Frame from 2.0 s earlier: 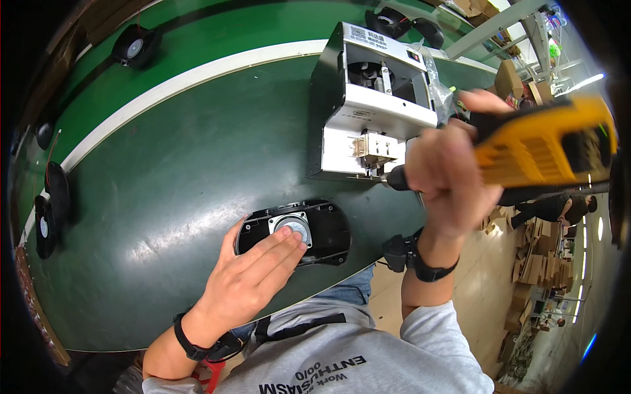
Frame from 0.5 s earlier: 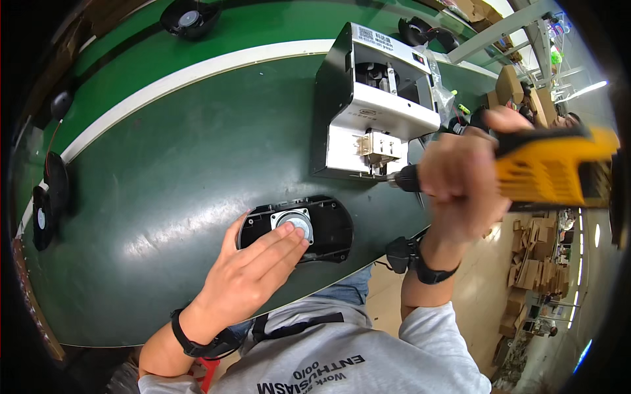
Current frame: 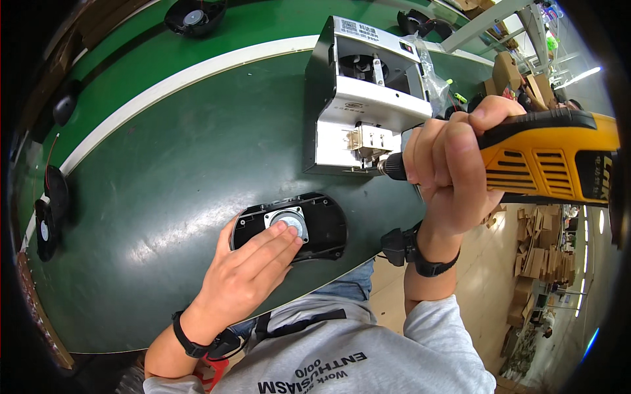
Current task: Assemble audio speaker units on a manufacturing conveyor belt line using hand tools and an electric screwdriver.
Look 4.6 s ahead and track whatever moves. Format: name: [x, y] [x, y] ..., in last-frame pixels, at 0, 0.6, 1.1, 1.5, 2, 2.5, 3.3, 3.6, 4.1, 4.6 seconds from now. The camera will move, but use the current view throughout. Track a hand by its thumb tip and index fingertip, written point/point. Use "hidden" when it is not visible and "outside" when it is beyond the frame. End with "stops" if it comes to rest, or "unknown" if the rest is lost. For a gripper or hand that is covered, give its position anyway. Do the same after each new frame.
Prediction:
yellow electric screwdriver: [518, 158] [519, 135] [513, 131] [538, 158] [523, 131] [274, 250] [245, 241] [263, 227] [490, 202] [539, 185]
black speaker housing with driver: [290, 228] [289, 228] [290, 228] [290, 229] [289, 230] [288, 232] [286, 232] [284, 229] [286, 240] [305, 236]
left hand: [282, 267]/[296, 243] [281, 267]/[295, 244] [280, 268]/[295, 242] [282, 268]/[296, 243] [282, 269]/[295, 244] [288, 269]/[299, 246] [293, 271]/[302, 246] [294, 270]/[303, 245] [294, 271]/[305, 237] [323, 30]/[330, 12]
right hand: [455, 122]/[478, 102] [438, 103]/[460, 67] [420, 100]/[446, 72] [481, 111]/[498, 73] [456, 93]/[472, 69] [368, 249]/[398, 166] [273, 223]/[349, 165] [257, 219]/[323, 175] [382, 208]/[403, 89] [483, 183]/[502, 141]

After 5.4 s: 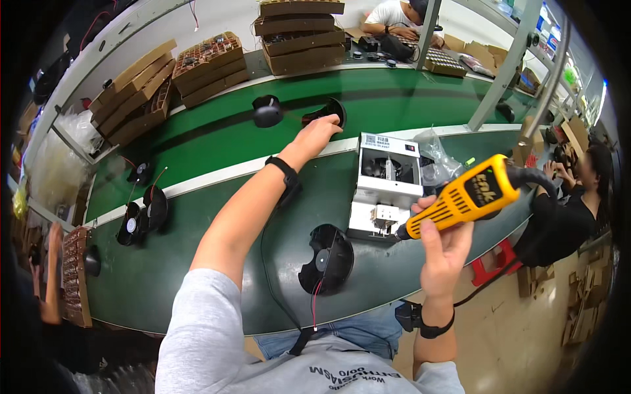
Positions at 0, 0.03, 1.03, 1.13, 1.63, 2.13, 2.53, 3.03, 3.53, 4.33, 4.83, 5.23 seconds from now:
yellow electric screwdriver: [461, 201] [457, 204] [414, 202] [414, 202] [414, 202] [397, 157] [434, 217] [427, 206] [442, 203] [420, 249] [349, 257] [342, 260]
black speaker housing with driver: [327, 259] [327, 259] [328, 276] [338, 268] [325, 267] [336, 265] [334, 263] [338, 261] [313, 263] [317, 263] stops
black speaker housing with driver: [326, 115] [323, 119] [248, 242] [242, 239] [214, 222] [188, 233] stops
left hand: [333, 133]/[344, 130] [327, 135]/[339, 132] [263, 268]/[254, 239] [266, 274]/[242, 231] [216, 251]/[211, 238] [326, 297]/[325, 250] [334, 304]/[335, 251] [357, 273]/[335, 249] [314, 273]/[314, 262] [307, 283]/[311, 269] [311, 289]/[317, 270] [314, 288]/[318, 268]
right hand: [424, 228]/[447, 193] [416, 229]/[438, 195] [346, 295]/[352, 288] [352, 275]/[356, 268] [337, 290]/[352, 259] [394, 127]/[395, 116] [468, 196]/[449, 166] [438, 185]/[423, 171] [446, 186]/[431, 165] [447, 256]/[412, 210] [345, 267]/[348, 232] [329, 274]/[347, 245]

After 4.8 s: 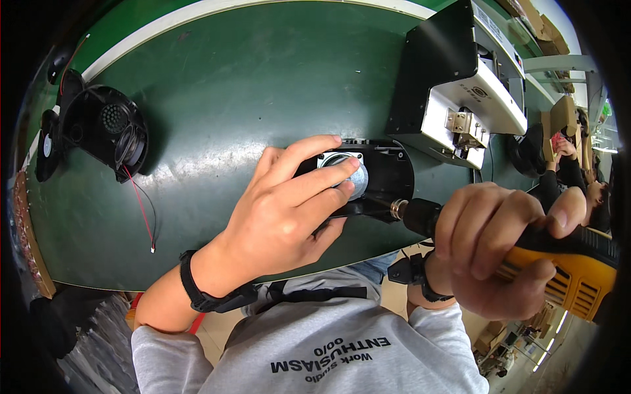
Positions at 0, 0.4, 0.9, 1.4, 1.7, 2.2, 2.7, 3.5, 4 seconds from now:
yellow electric screwdriver: [527, 256] [516, 260] [515, 259] [580, 234] [566, 190] [554, 195] [557, 120] stops
black speaker housing with driver: [355, 179] [356, 175] [353, 175] [357, 15] outside outside outside hidden hidden
black speaker housing with driver: hidden hidden hidden hidden hidden outside [346, 167] [372, 206] [369, 206]
left hand: [324, 216]/[349, 191] [331, 215]/[352, 188] [334, 213]/[350, 189] [323, 63]/[319, 54] outside outside [340, 234]/[336, 196] [356, 235]/[390, 176] [343, 239]/[380, 211]
right hand: [541, 299]/[559, 215] [509, 308]/[539, 233] [483, 280]/[508, 220] [591, 251]/[592, 160] [516, 207]/[521, 142] [512, 208]/[516, 161] [352, 200]/[370, 148] [372, 211]/[395, 191] [375, 211]/[395, 191]

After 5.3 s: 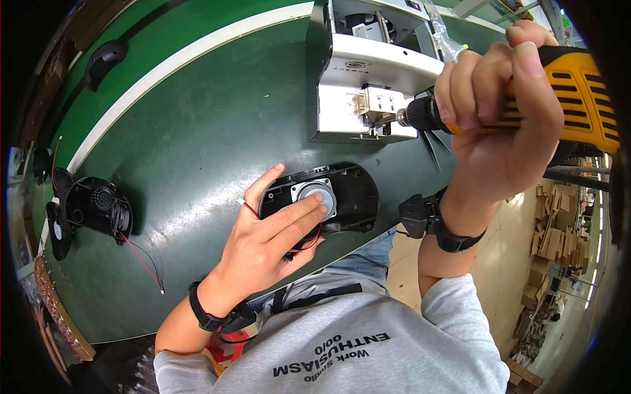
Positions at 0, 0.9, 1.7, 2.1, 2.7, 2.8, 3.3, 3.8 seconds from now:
yellow electric screwdriver: [527, 98] [524, 102] [399, 204] [386, 201] [319, 193] [320, 194] [547, 128] [544, 119]
left hand: [310, 241]/[322, 214] [312, 238]/[321, 211] [320, 243]/[324, 218] [324, 243]/[325, 222] [318, 240]/[322, 219] [318, 238]/[320, 218] [309, 241]/[317, 211] [299, 233]/[309, 208]
right hand: [540, 71]/[506, 19] [513, 72]/[474, 18] [415, 249]/[407, 136] [388, 250]/[397, 141] [298, 241]/[337, 160] [307, 245]/[354, 160] [592, 127]/[570, 49] [538, 74]/[507, 28]

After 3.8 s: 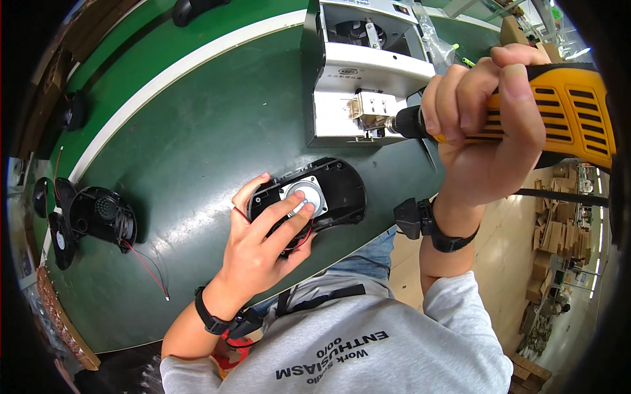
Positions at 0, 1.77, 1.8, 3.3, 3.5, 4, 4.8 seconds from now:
yellow electric screwdriver: [527, 110] [346, 237] [344, 240] hidden hidden hidden hidden
black speaker housing with driver: [308, 200] [304, 198] [304, 198] outside outside outside hidden
black speaker housing with driver: [74, 110] [74, 110] [74, 110] hidden [150, 30] [141, 57] [310, 290]
left hand: [301, 236]/[310, 211] [307, 239]/[319, 210] [308, 239]/[319, 210] [170, 10]/[150, 0] [149, 47]/[144, 36] [163, 83]/[154, 69] [324, 260]/[317, 202]
right hand: [520, 68]/[487, 27] [419, 299]/[446, 214] [415, 304]/[445, 219] unknown

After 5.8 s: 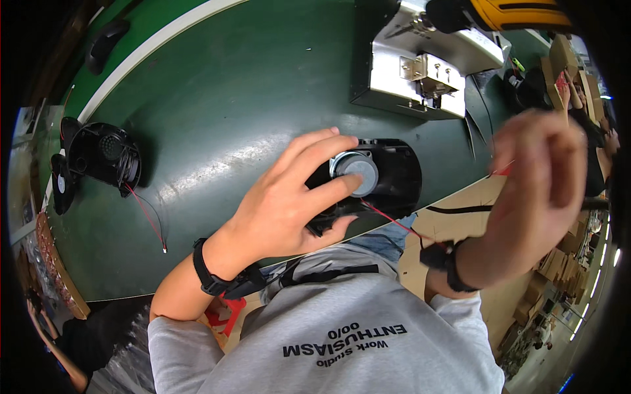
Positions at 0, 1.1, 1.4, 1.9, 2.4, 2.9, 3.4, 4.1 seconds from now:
yellow electric screwdriver: [503, 12] [585, 102] [577, 96] [578, 118] [595, 129] [549, 288] [535, 312] [510, 211]
black speaker housing with driver: [363, 181] [372, 176] [372, 171] [369, 171] [366, 170] [279, 208] [281, 214] [308, 170]

